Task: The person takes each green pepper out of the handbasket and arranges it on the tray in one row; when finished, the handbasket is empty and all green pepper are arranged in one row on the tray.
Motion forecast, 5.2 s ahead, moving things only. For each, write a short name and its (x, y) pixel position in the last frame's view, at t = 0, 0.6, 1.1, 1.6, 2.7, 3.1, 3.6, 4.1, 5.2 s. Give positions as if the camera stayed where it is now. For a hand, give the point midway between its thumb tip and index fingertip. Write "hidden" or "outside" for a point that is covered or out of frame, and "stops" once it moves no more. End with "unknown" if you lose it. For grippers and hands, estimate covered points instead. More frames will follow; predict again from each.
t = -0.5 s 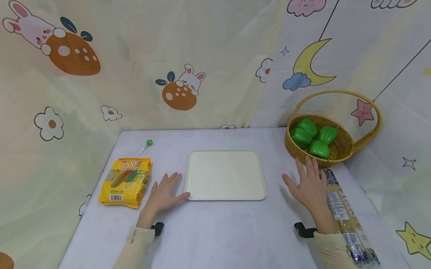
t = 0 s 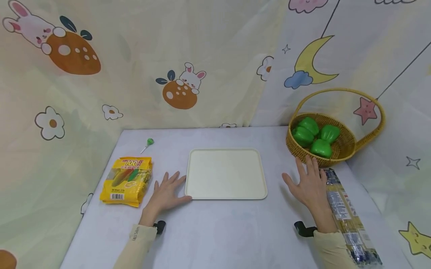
right hand: (294, 167) (302, 160) (320, 142) (326, 134) (337, 118) (337, 118) (335, 126) stops

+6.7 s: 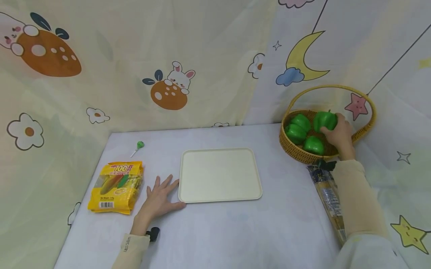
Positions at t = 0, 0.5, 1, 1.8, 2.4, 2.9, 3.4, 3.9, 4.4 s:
green bell pepper: (325, 122) (322, 124) (297, 133) (251, 151) (219, 167) (215, 168) (216, 169) (213, 168) (203, 169)
right hand: (334, 119) (331, 122) (306, 135) (257, 153) (226, 171) (222, 173) (219, 174) (214, 169) (203, 170)

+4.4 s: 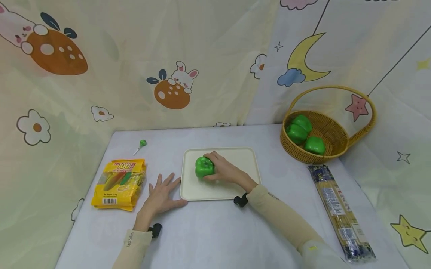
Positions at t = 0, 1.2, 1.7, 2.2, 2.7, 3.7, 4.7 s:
green bell pepper: (205, 167) (188, 160) stops
right hand: (204, 168) (188, 161) (187, 160) (202, 153) (242, 139) (302, 118) (303, 113)

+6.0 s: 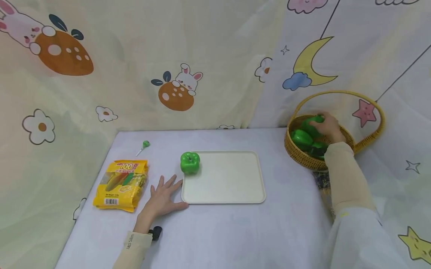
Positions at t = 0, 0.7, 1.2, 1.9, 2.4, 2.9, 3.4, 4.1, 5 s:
green bell pepper: (312, 126) (321, 123) (289, 136) (242, 162) (227, 165) (219, 163) (212, 162) stops
right hand: (317, 116) (328, 114) (298, 131) (246, 159) (231, 164) (223, 162) (217, 162) (213, 161) (216, 159)

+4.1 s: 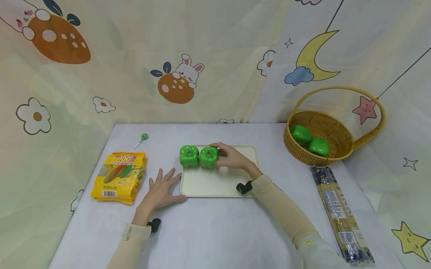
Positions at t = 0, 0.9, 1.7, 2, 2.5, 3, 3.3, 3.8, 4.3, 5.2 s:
right hand: (213, 156) (216, 153) (259, 142) (275, 137) (299, 127) (310, 124) (310, 123) (304, 125) (298, 129) (304, 126)

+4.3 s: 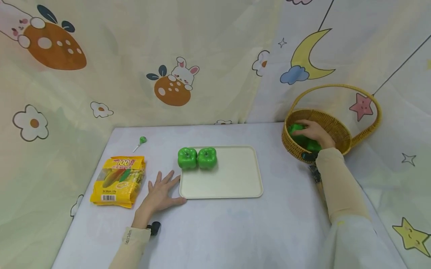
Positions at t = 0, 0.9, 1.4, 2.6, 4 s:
green bell pepper: (298, 132) (298, 131) (303, 125) (285, 125) (234, 155)
right hand: (296, 128) (301, 125) (308, 119) (293, 122) (239, 155)

